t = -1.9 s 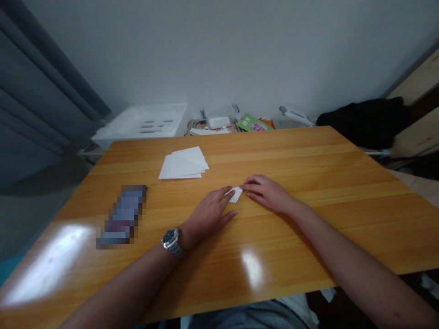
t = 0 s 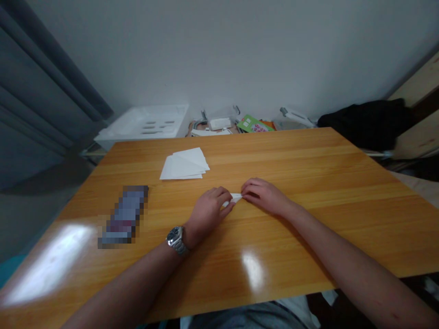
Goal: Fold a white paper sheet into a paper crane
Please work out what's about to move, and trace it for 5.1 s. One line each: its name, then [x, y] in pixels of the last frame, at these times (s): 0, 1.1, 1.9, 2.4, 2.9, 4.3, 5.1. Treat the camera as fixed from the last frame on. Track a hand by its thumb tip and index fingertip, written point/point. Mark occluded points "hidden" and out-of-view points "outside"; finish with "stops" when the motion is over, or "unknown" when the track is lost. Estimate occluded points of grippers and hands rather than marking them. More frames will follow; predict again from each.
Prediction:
left hand: [234, 203]/[232, 203] [231, 202]/[234, 200] [231, 205]/[236, 201] [232, 205]/[234, 204] [228, 199]/[227, 199] [237, 217]/[241, 199] [238, 217]/[242, 199]
right hand: [244, 196]/[243, 199] [242, 192]/[243, 194] [246, 198]/[240, 199] [249, 199]/[239, 200] [241, 199]/[240, 199] [252, 192]/[241, 186] [252, 194]/[241, 187]

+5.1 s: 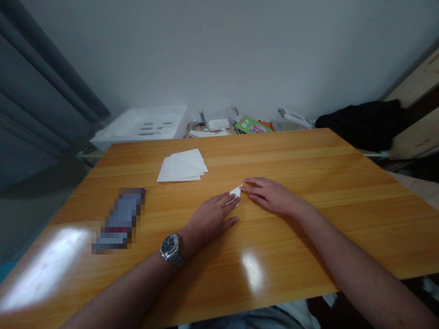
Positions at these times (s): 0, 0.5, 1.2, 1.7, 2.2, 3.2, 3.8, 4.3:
right hand: [251, 196]/[240, 189] [249, 191]/[240, 186] [249, 193]/[240, 186] [249, 192]/[239, 186] [248, 194]/[239, 185] [241, 204]/[232, 200] [239, 197]/[238, 190] [237, 199]/[235, 190]

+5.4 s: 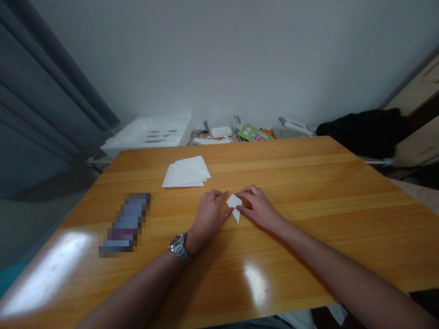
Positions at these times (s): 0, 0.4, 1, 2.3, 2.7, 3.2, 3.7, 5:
left hand: [231, 208]/[229, 193] [231, 209]/[230, 198] [235, 208]/[234, 200] [234, 204]/[234, 203] [233, 202]/[233, 206] [233, 203]/[231, 200] [233, 203]/[231, 201] [233, 203]/[233, 205]
right hand: [238, 206]/[236, 197] [238, 207]/[236, 197] [238, 202]/[240, 199] [238, 203]/[242, 204] [238, 204]/[239, 204] stops

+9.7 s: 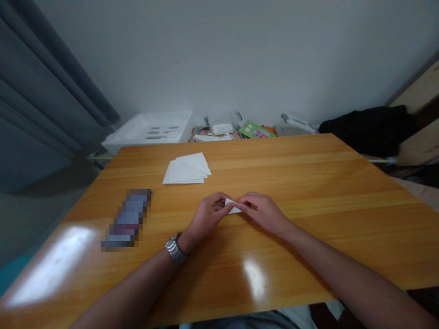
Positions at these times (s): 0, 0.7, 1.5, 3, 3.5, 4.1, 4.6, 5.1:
left hand: [235, 203]/[233, 204] [233, 200]/[230, 203] [231, 210]/[237, 202] [224, 198]/[226, 199] [227, 206]/[229, 194] [230, 206]/[231, 198] [225, 203]/[228, 194] [225, 204]/[229, 195]
right hand: [237, 204]/[237, 210] [240, 203]/[238, 209] [244, 197]/[242, 200] [238, 216]/[232, 213] [239, 210]/[233, 208] [236, 206]/[232, 198] [237, 206]/[232, 197] [238, 202]/[237, 200]

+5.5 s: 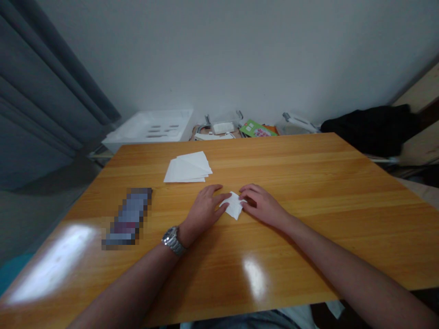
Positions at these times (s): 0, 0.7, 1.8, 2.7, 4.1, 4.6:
folded white origami paper: [233, 205] [232, 206] [233, 206] [235, 206] [234, 195] [235, 194]
left hand: [226, 203]/[231, 194] [227, 205]/[232, 195] [227, 204]/[231, 195] [228, 203]/[230, 201] [227, 193]/[225, 191] [229, 191]/[230, 187]
right hand: [243, 202]/[240, 201] [241, 206]/[236, 207] [243, 209]/[240, 213] [240, 209]/[236, 203] [239, 196]/[241, 195] [238, 198]/[241, 195]

